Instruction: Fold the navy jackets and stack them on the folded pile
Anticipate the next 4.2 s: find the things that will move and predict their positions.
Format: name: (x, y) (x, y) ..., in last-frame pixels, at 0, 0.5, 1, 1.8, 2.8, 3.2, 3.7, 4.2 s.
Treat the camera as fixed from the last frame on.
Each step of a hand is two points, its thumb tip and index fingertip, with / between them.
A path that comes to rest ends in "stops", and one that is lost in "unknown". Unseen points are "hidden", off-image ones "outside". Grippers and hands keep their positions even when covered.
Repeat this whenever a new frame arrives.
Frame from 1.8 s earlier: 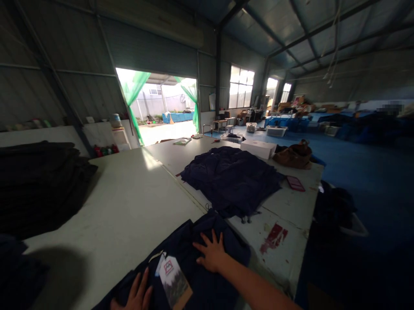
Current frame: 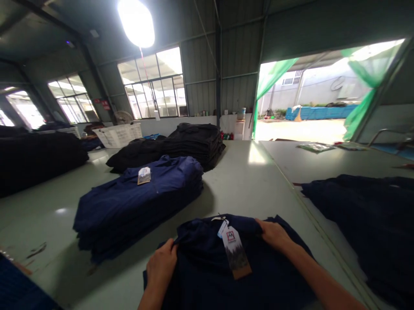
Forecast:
navy jacket with white picture tag: (223, 267) (161, 199) (149, 189) (152, 190) (185, 166) stops
left hand: (175, 244)/(175, 249) (104, 186)/(102, 193) (105, 172)/(104, 178) (139, 189)/(140, 181) (150, 202)/(155, 191) (194, 238)/(199, 222) (240, 264)/(242, 248) (286, 277)/(285, 260)
right hand: (259, 231)/(251, 225) (193, 164)/(194, 160) (168, 155)/(167, 148) (165, 174)/(167, 167) (176, 186)/(176, 180) (213, 233)/(210, 220) (274, 290)/(264, 264) (338, 309)/(317, 276)

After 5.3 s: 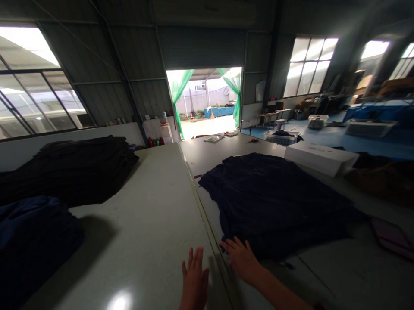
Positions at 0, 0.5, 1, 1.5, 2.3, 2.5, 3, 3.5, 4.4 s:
navy hooded jacket with brown tag: (275, 198) (275, 198) (275, 197) (266, 204) (154, 306) outside (149, 306) (144, 298) (155, 302)
left hand: (201, 270)/(202, 250) (234, 240)/(235, 224) (231, 218)/(235, 213) (183, 249)/(190, 241) outside outside outside/(102, 290) (98, 286)/(104, 273) outside/(112, 279)
right hand: (233, 263)/(221, 242) (255, 235)/(242, 220) (240, 219)/(232, 216) (198, 248)/(194, 242) outside outside (152, 298)/(151, 269) (159, 260)/(158, 243) (177, 285)/(177, 238)

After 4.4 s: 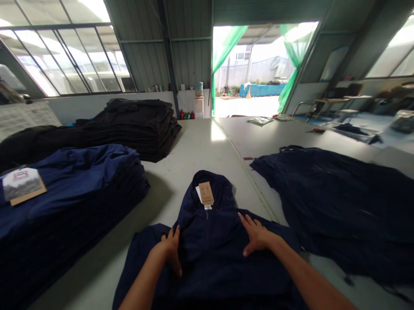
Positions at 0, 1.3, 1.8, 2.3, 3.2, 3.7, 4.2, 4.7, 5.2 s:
navy hooded jacket with brown tag: (210, 258) (225, 198) (212, 260) (216, 255) (211, 225) (209, 213) (218, 221) (230, 235) (217, 244)
left hand: (177, 278)/(179, 229) (175, 212)/(178, 200) (166, 258)/(164, 250) (189, 230)/(189, 220) unknown
right hand: (250, 259)/(240, 214) (280, 209)/(266, 196) (259, 250)/(256, 236) (242, 229)/(241, 213) (248, 246)/(254, 227) (245, 241)/(245, 213) (251, 272)/(243, 252) (274, 301)/(268, 283) (271, 305)/(265, 272)

